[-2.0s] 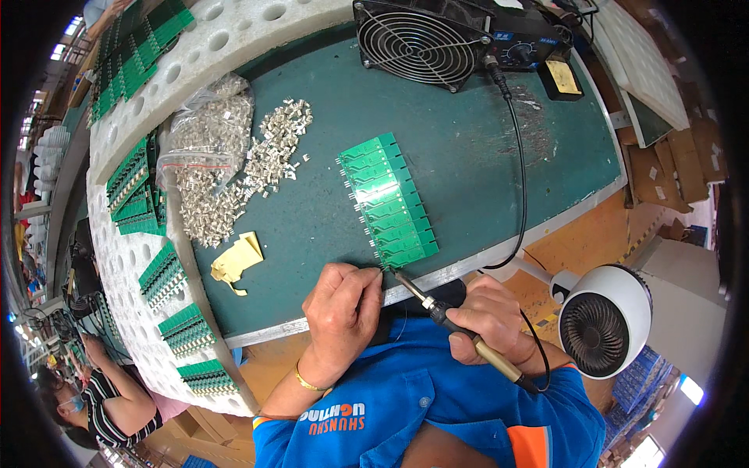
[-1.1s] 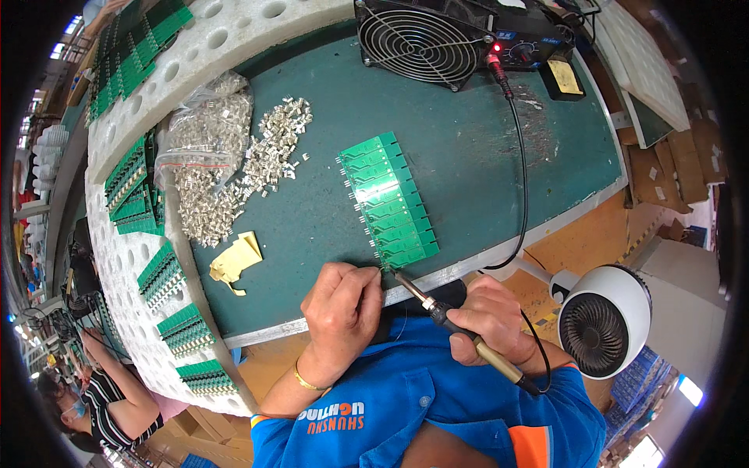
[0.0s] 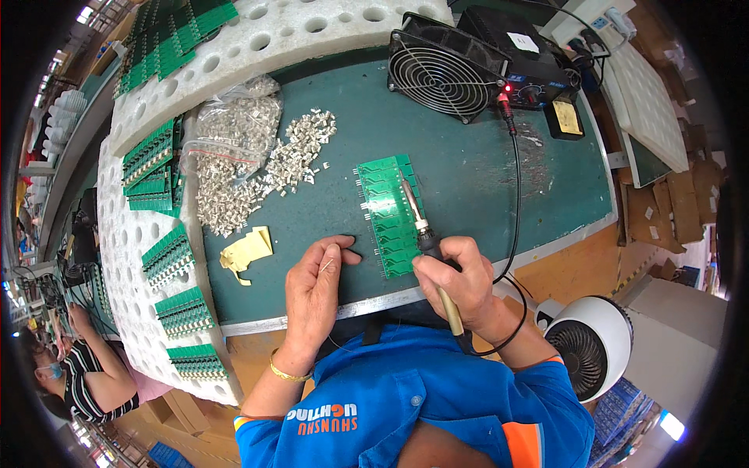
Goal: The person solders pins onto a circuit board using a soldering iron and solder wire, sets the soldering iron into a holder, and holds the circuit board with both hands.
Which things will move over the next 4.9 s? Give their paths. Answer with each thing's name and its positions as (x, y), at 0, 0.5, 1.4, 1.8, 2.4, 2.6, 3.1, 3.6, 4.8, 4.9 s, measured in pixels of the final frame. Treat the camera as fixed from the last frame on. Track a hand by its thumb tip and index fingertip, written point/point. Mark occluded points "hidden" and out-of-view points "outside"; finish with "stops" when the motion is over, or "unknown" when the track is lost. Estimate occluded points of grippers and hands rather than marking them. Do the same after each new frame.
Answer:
soldering iron: (432, 257) (438, 261) (595, 158) (595, 157) (464, 309) (461, 310) (457, 317) (457, 317) (448, 274) (450, 272)
left hand: (335, 244)/(350, 241) (374, 263)/(376, 254) (365, 263)/(365, 258) (375, 260)/(374, 255) (379, 264)/(376, 256) (376, 265)/(374, 257) (377, 265)/(374, 259) (377, 265)/(374, 260) (371, 265)/(371, 254) (370, 264)/(371, 255)
right hand: (422, 271)/(415, 261) (419, 284)/(424, 264) (580, 125)/(599, 112) (584, 151)/(590, 134) (451, 315)/(454, 298) (449, 317)/(451, 300) (444, 322)/(447, 304) (443, 321)/(448, 305) (421, 309)/(433, 279) (419, 308)/(432, 277)

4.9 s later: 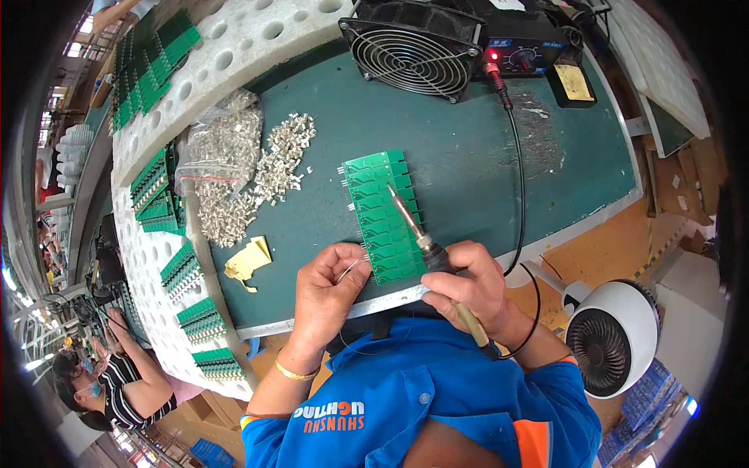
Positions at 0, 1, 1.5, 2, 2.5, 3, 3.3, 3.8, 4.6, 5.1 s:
green circuit board panel: (385, 216) (346, 241) (376, 255) (383, 252) (397, 251) (401, 246) (393, 250) (391, 246) stops
soldering iron: (445, 271) (397, 258) (412, 269) (454, 307) (452, 283) (456, 279) (448, 286) (471, 313) stops
thin solder wire: (348, 271) (321, 294) (345, 295) (346, 296) (369, 290) (379, 282) (369, 292) (364, 295) stops
left hand: (367, 265)/(367, 255) (339, 289)/(345, 285) (362, 291)/(369, 292) (365, 287)/(373, 293) (393, 288)/(400, 284) (404, 285)/(406, 280) (394, 294)/(395, 290) (386, 294)/(386, 293) stops
right hand: (415, 309)/(423, 279) (381, 262)/(373, 267) (402, 276)/(392, 273) (446, 336)/(439, 306) (432, 300)/(434, 280) (436, 294)/(438, 273) (429, 304)/(432, 282) (470, 333)/(460, 303) (470, 323)/(458, 308) (469, 320)/(459, 308)

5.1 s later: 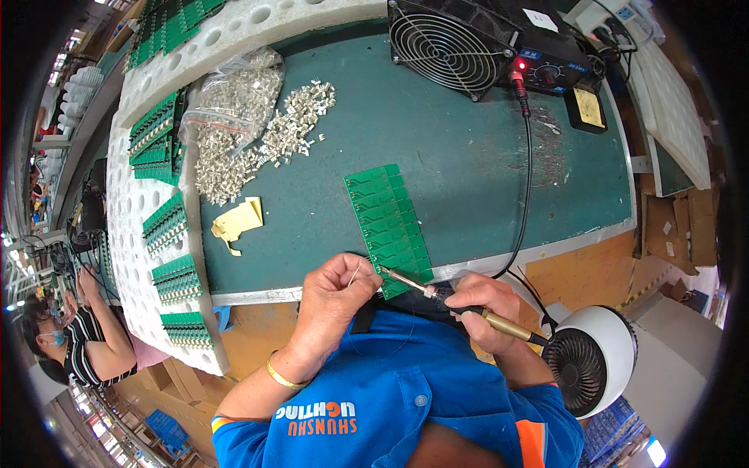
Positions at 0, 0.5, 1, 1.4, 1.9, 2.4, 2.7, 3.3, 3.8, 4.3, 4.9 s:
green circuit board panel: (389, 228) (389, 229) (390, 228) (391, 228) (392, 228) (395, 228) (399, 229) (405, 225) (399, 224) (392, 229) (393, 229)
soldering iron: (462, 305) (461, 310) (462, 313) (461, 311) (462, 311) (477, 298) (462, 288) (467, 283) (465, 286) (465, 285) (461, 307)
thin solder wire: (353, 274) (353, 274) (354, 274) (354, 273) (354, 274) (355, 272) (361, 273) (369, 270) (359, 271) (354, 276) (355, 276)
left hand: (377, 277)/(375, 277) (380, 277)/(376, 277) (377, 276)/(376, 277) (379, 280)/(374, 274) (378, 278)/(375, 272) (378, 276)/(378, 273) (388, 278)/(388, 273) (396, 275)/(397, 265) (382, 271)/(387, 258) (375, 275)/(378, 261) (379, 279)/(377, 259)
right hand: (459, 317)/(450, 301) (458, 320)/(450, 305) (458, 321)/(449, 308) (456, 320)/(449, 308) (457, 320)/(450, 307) (479, 310)/(472, 287) (461, 313)/(454, 274) (466, 306)/(458, 263) (470, 312)/(456, 267) (473, 314)/(459, 269) (457, 319)/(449, 297)

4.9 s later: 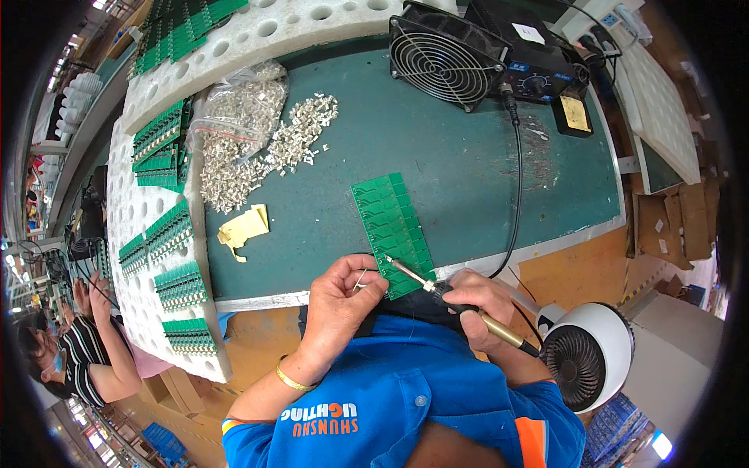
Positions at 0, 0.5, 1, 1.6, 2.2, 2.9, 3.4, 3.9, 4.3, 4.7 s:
green circuit board panel: (393, 234) (393, 234) (394, 235) (394, 236) (392, 233) (386, 234) (361, 246) (356, 249) (372, 245) (394, 239)
soldering iron: (461, 304) (459, 306) (460, 308) (459, 311) (474, 301) (465, 264) (434, 261) (424, 269) (439, 264) (458, 267)
thin solder wire: (358, 280) (358, 278) (357, 273) (357, 274) (355, 275) (344, 278) (325, 290) (320, 294) (334, 286) (352, 282)
left hand: (382, 282)/(379, 263) (375, 273)/(379, 264) (376, 266)/(379, 267) (377, 266)/(381, 269) (374, 265)/(378, 264) (366, 275)/(369, 269) (352, 291)/(352, 283) (347, 293)/(347, 286) (359, 287)/(359, 269) (376, 284)/(375, 262)
right hand: (458, 316)/(449, 296) (450, 312)/(445, 299) (452, 309)/(449, 301) (449, 309)/(446, 307) (471, 311)/(469, 295) (458, 303)/(451, 265) (405, 273)/(418, 255) (400, 274)/(407, 263) (413, 271)/(423, 259) (429, 270)/(444, 259)

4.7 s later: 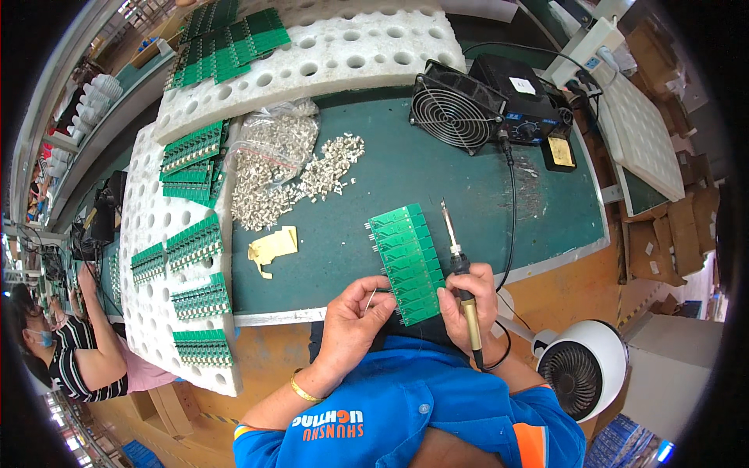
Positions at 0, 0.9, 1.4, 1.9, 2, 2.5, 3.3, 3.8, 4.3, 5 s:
green circuit board panel: (408, 262) (404, 261) (395, 254) (385, 246) (384, 247) (382, 249) (387, 249) (407, 252) stops
soldering iron: (463, 284) (461, 281) (454, 273) (444, 262) (442, 262) (441, 263) (444, 264) (452, 272) stops
thin solder wire: (371, 300) (368, 299) (359, 293) (351, 284) (350, 283) (348, 284) (354, 283) (380, 275) (394, 272) (386, 268)
left hand: (392, 301)/(391, 283) (388, 301)/(387, 281) (378, 295)/(378, 272) (370, 284)/(369, 262) (371, 282)/(369, 260) (367, 285)/(366, 264) (374, 284)/(372, 264) (399, 274)/(396, 260) (412, 274)/(408, 260) (401, 266)/(403, 258)
right hand: (438, 289)/(452, 277) (433, 289)/(450, 276) (429, 281)/(444, 266) (422, 269)/(432, 254) (421, 268)/(431, 253) (420, 268)/(430, 255) (423, 267)/(430, 253) (415, 306)/(439, 265) (419, 301)/(442, 263) (419, 299)/(439, 267)

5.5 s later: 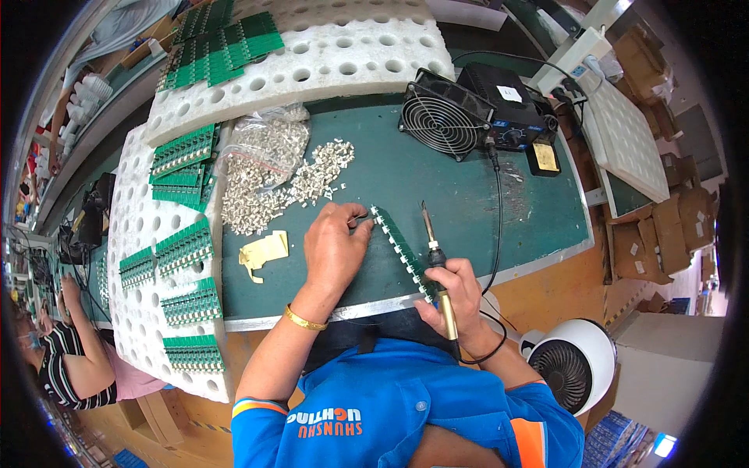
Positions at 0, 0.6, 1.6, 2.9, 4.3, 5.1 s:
thin solder wire: (358, 219) (346, 236) (342, 254) hidden (336, 248) (339, 249)
left hand: (365, 224)/(359, 214) (360, 236)/(355, 228) (367, 251)/(367, 251) (365, 248)/(357, 231) stops

